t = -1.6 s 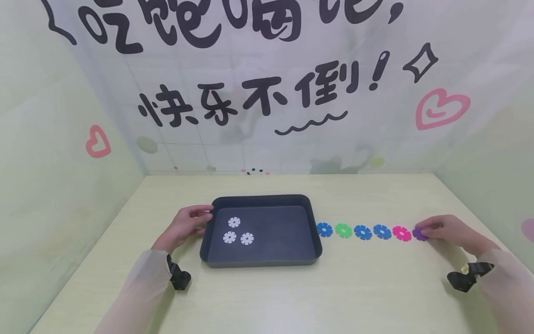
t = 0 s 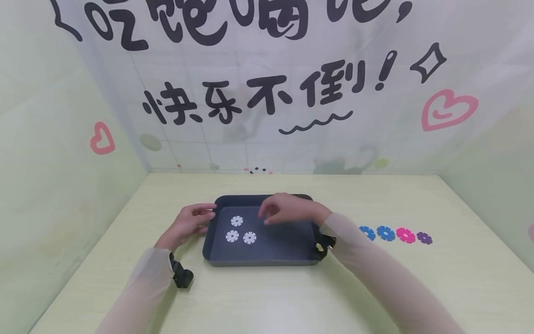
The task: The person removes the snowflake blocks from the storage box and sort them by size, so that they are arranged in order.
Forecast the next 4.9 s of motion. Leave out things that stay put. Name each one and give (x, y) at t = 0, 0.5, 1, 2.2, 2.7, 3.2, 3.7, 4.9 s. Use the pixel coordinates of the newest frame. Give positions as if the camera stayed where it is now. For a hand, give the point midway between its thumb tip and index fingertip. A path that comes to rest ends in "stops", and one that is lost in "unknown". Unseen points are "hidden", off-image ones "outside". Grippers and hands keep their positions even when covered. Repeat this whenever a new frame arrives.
white snowflake block: (249, 238) (249, 238) (250, 236) (380, 214) (436, 230) (442, 236) stops
right hand: (264, 222) (249, 236) (251, 237) (385, 214) (441, 230) (449, 237) (446, 236) (285, 222)

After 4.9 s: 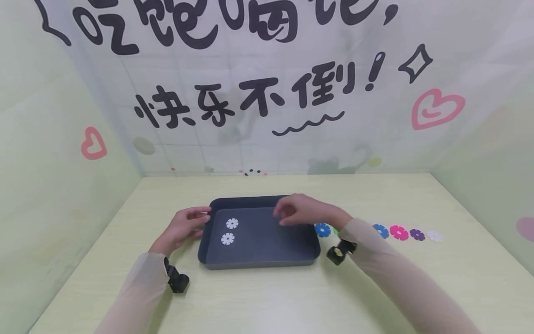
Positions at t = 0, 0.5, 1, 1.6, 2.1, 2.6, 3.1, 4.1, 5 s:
white snowflake block: (232, 224) (232, 224) (232, 223) (242, 221) (288, 201) (350, 195) (410, 211) (452, 235) (451, 237)
right hand: (279, 222) (238, 219) (231, 223) (243, 218) (289, 199) (353, 193) (417, 209) (461, 233) (459, 233)

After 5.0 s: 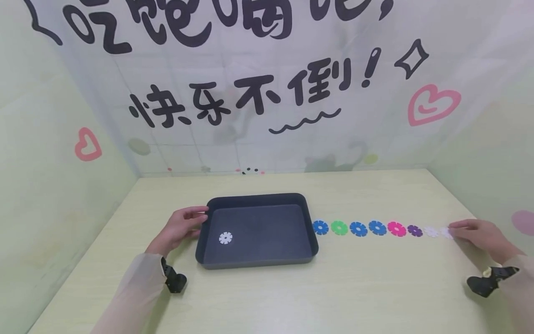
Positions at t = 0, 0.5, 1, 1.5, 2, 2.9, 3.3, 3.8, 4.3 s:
white snowflake block: (225, 238) (225, 238) (225, 238) (225, 238) (225, 238) (227, 237) (250, 219) (307, 197) (377, 197)
right hand: (456, 229) (405, 203) (318, 213) (256, 221) (231, 232) (227, 236) (249, 218) (310, 196) (382, 196)

